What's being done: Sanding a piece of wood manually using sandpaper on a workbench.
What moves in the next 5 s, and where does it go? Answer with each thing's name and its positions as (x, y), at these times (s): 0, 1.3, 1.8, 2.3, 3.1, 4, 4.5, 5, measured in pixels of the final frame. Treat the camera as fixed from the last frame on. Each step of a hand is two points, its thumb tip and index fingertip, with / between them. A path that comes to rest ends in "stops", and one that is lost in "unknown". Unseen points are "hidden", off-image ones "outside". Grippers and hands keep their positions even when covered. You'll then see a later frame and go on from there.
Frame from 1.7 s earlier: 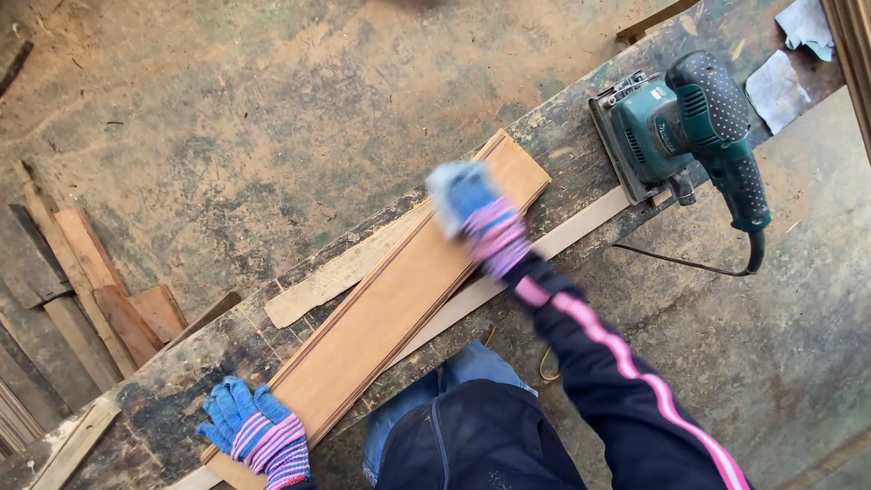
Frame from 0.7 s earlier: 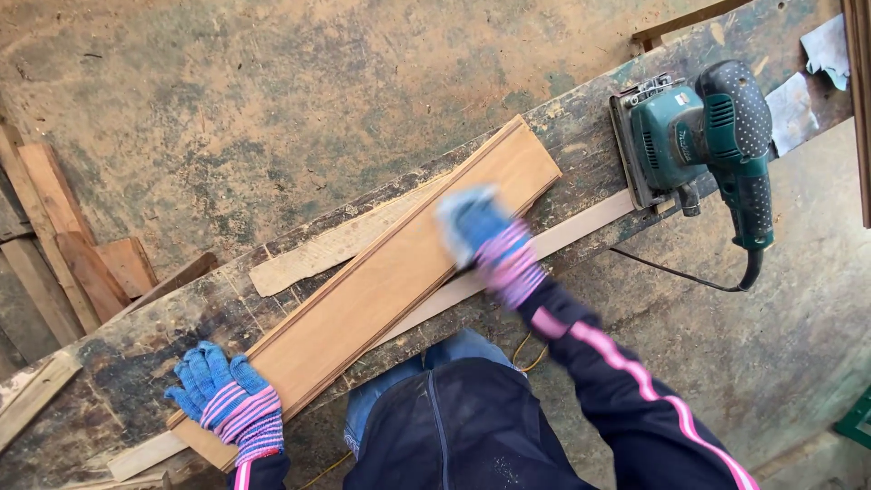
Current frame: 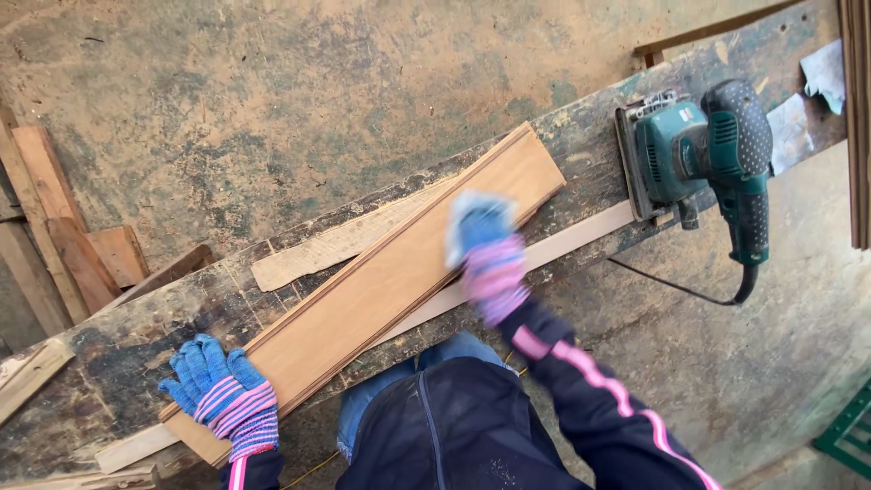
long wooden board with grooved edges: (367, 293) (360, 290) (352, 287) (347, 285) (356, 293) (378, 285) (359, 298) (282, 331)
folded pale blue sandpaper: (476, 225) (483, 152) (493, 203) (542, 155) (388, 275) (503, 190) (474, 220) (346, 300)
left hand: (239, 351)/(207, 340) (233, 353)/(200, 343) (229, 348)/(199, 341) (223, 352)/(192, 346) (230, 354)/(196, 344) (240, 332)/(200, 317) (223, 410)/(164, 383) (220, 427)/(161, 392)
right hand: (470, 247)/(458, 227) (473, 179)/(464, 154) (489, 221)/(479, 202) (561, 172)/(563, 171) (405, 283)/(389, 269) (503, 212)/(499, 187) (447, 246)/(447, 233) (350, 323)/(325, 313)

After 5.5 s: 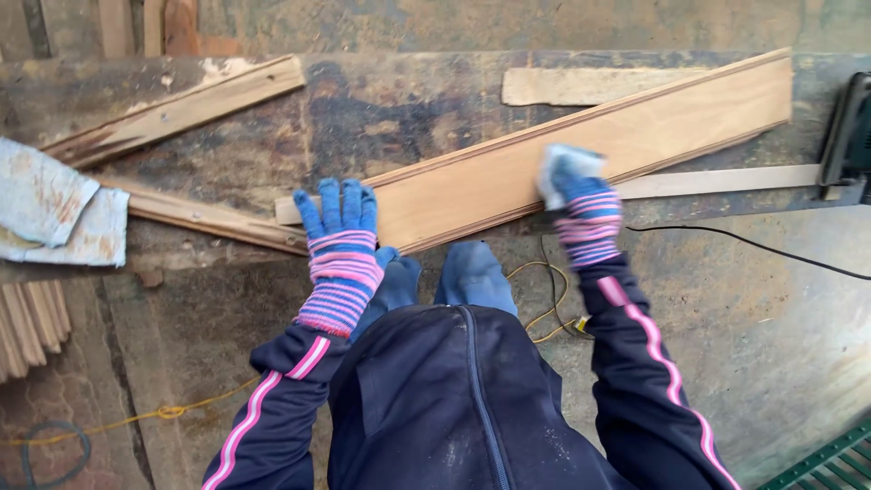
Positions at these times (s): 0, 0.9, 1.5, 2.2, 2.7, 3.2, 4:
long wooden board with grooved edges: (561, 161) (631, 182) (729, 173) (498, 159) (557, 157) (501, 183) (515, 150)
folded pale blue sandpaper: (568, 173) (653, 197) (845, 211) (841, 196) (837, 184) (655, 116) (551, 152)
left hand: (396, 256)/(366, 189) (631, 210)/(622, 129) (733, 191)/(695, 164) (567, 176)/(537, 170) (553, 189)/(576, 196) (491, 183)/(461, 128) (511, 164)/(475, 114)
right hand: (548, 192)/(545, 172) (667, 210)/(665, 184) (857, 198)/(857, 183) unknown

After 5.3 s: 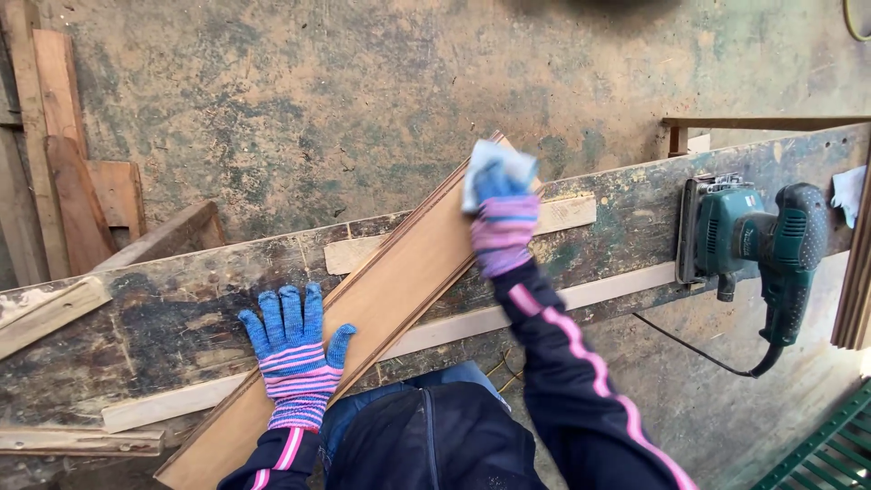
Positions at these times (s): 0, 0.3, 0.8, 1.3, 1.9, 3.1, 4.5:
folded pale blue sandpaper: (495, 171) (449, 225) (442, 229) (409, 258) (462, 187) (505, 161) (528, 154)
right hand: (460, 218)/(450, 201) (455, 240)/(438, 221) (449, 245)/(432, 226) (426, 267)/(408, 246) (456, 219)/(440, 193) (489, 181)/(483, 166) (510, 190)/(511, 186)

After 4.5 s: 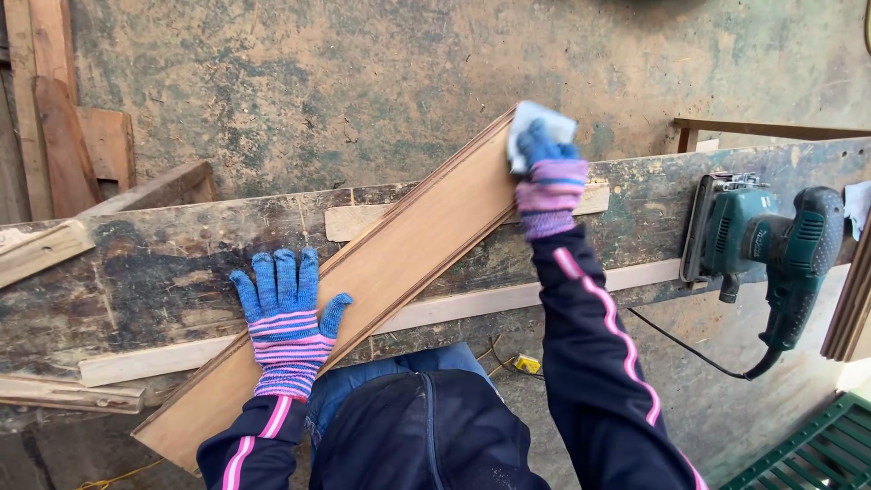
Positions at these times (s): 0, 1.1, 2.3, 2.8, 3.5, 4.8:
long wooden board with grooved edges: (351, 289) (351, 299) (296, 309) (295, 314) (322, 303) (313, 317)
folded pale blue sandpaper: (539, 133) (523, 204) (331, 312) (371, 273) (383, 298) (510, 208)
left hand: (348, 299)/(306, 252) (341, 310)/(299, 263) (241, 319)/(182, 280) (239, 324)/(183, 286) (254, 322)/(201, 281) (255, 324)/(207, 285)
right hand: (518, 171)/(519, 167) (492, 235)/(488, 215) (317, 353)/(304, 327) (368, 299)/(354, 281) (384, 313)/(373, 298) (523, 209)/(513, 184)

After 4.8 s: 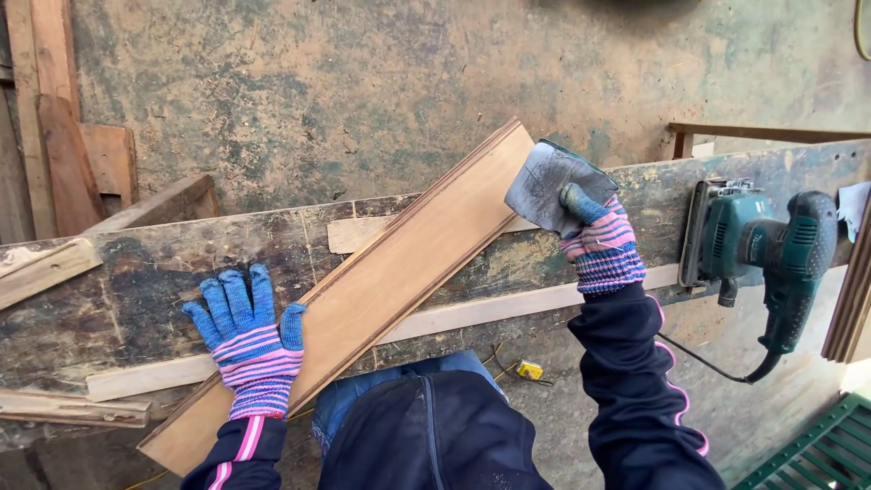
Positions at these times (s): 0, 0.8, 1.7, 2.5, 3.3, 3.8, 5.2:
folded pale blue sandpaper: (555, 188) (495, 179) (494, 131) (447, 185) (450, 183) (406, 229) (516, 190)
left hand: (302, 306)/(256, 268) (301, 300)/(254, 260) (301, 296)/(255, 256) (298, 295)/(252, 254) (299, 288)/(251, 249) stops
right hand: (569, 189)/(558, 165) (483, 216)/(472, 192) (487, 181)/(472, 149) (462, 201)/(444, 186) (450, 202)/(444, 185) (426, 242)/(413, 222) (500, 221)/(492, 194)

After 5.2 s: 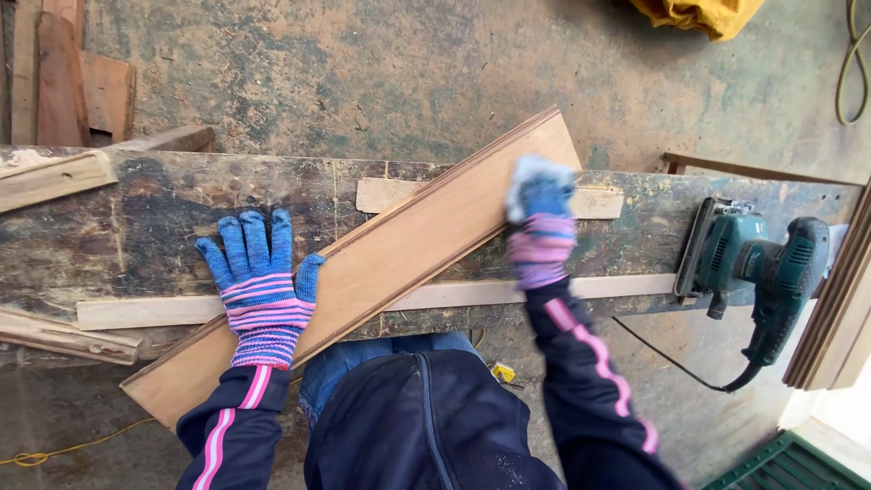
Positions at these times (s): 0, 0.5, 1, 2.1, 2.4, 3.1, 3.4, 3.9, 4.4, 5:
long wooden board with grooved edges: (365, 269) (377, 268) (346, 286) (360, 266) (354, 275) (366, 260) (350, 265) (338, 259) (303, 277) (272, 305)
folded pale blue sandpaper: (539, 186) (576, 154) (406, 246) (330, 286) (247, 336) (225, 333) (302, 276) (343, 234) (322, 265) (255, 344)
left hand: (319, 262)/(276, 212) (316, 263)/(273, 215) (261, 346)/(216, 300) (201, 361)/(225, 359) (194, 371)/(220, 363) (200, 376)/(218, 376) (193, 382)/(210, 372) (172, 385)/(190, 373) (141, 397)/(160, 386) (120, 410)/(147, 398)
right hand: (519, 216)/(515, 188) (549, 185)/(543, 161) (403, 280)/(388, 252) (332, 320)/(311, 299) (265, 369)/(240, 338) (256, 353)/(213, 333) (310, 313)/(287, 281) (339, 274)/(322, 240) (334, 298)/(304, 283) (280, 368)/(242, 364)

